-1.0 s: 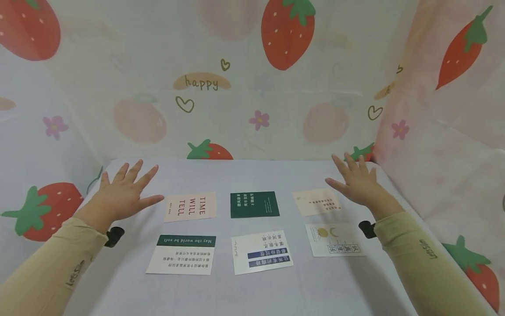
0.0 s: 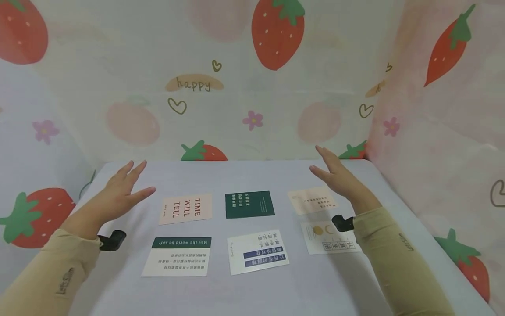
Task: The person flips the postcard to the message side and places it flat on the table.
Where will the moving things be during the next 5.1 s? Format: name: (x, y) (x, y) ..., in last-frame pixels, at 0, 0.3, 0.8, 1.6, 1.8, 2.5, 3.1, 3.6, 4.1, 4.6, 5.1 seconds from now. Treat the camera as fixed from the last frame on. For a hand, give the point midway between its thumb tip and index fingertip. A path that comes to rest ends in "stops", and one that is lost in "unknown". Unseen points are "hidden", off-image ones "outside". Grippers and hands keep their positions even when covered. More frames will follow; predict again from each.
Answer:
left hand: (156, 175) (158, 176) (161, 175) (159, 180) (157, 180) (154, 181) (154, 184) (158, 191) (163, 194) (161, 194) (163, 200)
right hand: (306, 157) (304, 160) (303, 161) (271, 162) (262, 164) (230, 170) (215, 180) (213, 188) stops

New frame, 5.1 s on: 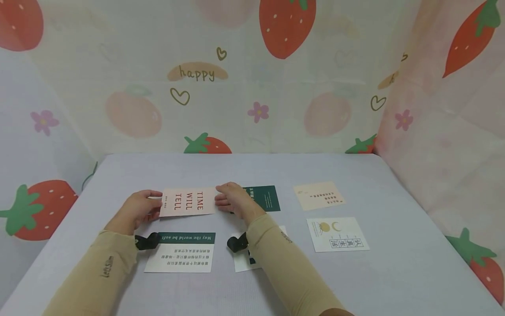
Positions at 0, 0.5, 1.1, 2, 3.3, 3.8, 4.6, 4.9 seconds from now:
pink "TIME WILL TELL" postcard with white back: (188, 201) (188, 200) (189, 199) (187, 192) (194, 189) stops

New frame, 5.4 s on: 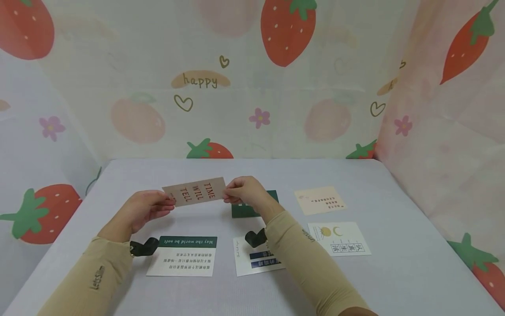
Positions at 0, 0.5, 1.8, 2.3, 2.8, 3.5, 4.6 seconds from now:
pink "TIME WILL TELL" postcard with white back: (196, 192) (198, 197) (199, 193) (196, 193) (191, 196) (191, 200) (189, 203)
left hand: (173, 192) (177, 195) (173, 191) (171, 193) (168, 195) (167, 199) (166, 200)
right hand: (223, 189) (225, 188) (223, 187) (221, 193) (218, 197) stops

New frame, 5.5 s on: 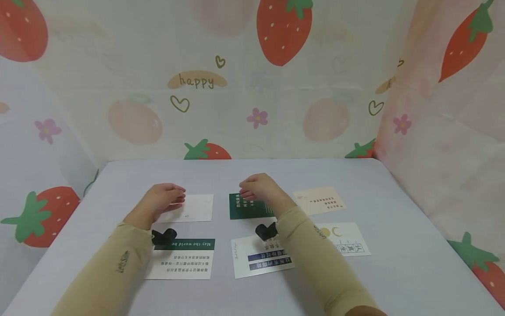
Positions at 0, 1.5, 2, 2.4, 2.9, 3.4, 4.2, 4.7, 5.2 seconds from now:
dark green postcard with white back: (251, 206) (251, 206) (251, 206) (251, 206) (254, 204) (255, 202) (254, 200) (251, 198) (250, 196)
left hand: (186, 189) (217, 190) (222, 194) (224, 194) stops
right hand: (238, 184) (272, 185) (274, 188) (274, 190) (273, 190) (271, 196) (271, 197) (269, 195) (269, 192)

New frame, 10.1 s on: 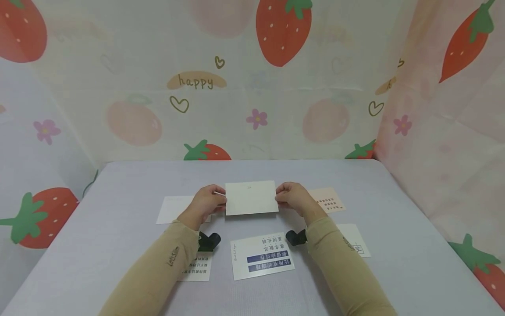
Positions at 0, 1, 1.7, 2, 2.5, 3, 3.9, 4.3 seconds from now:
dark green postcard with white back: (252, 197) (251, 202) (251, 204) (252, 205) stops
left hand: (226, 193) (227, 197) (227, 201) (226, 201) (225, 201) (224, 195) (244, 190) (259, 188)
right hand: (271, 193) (271, 197) (271, 199) (271, 199) (272, 199) (275, 194) (297, 186) (310, 185)

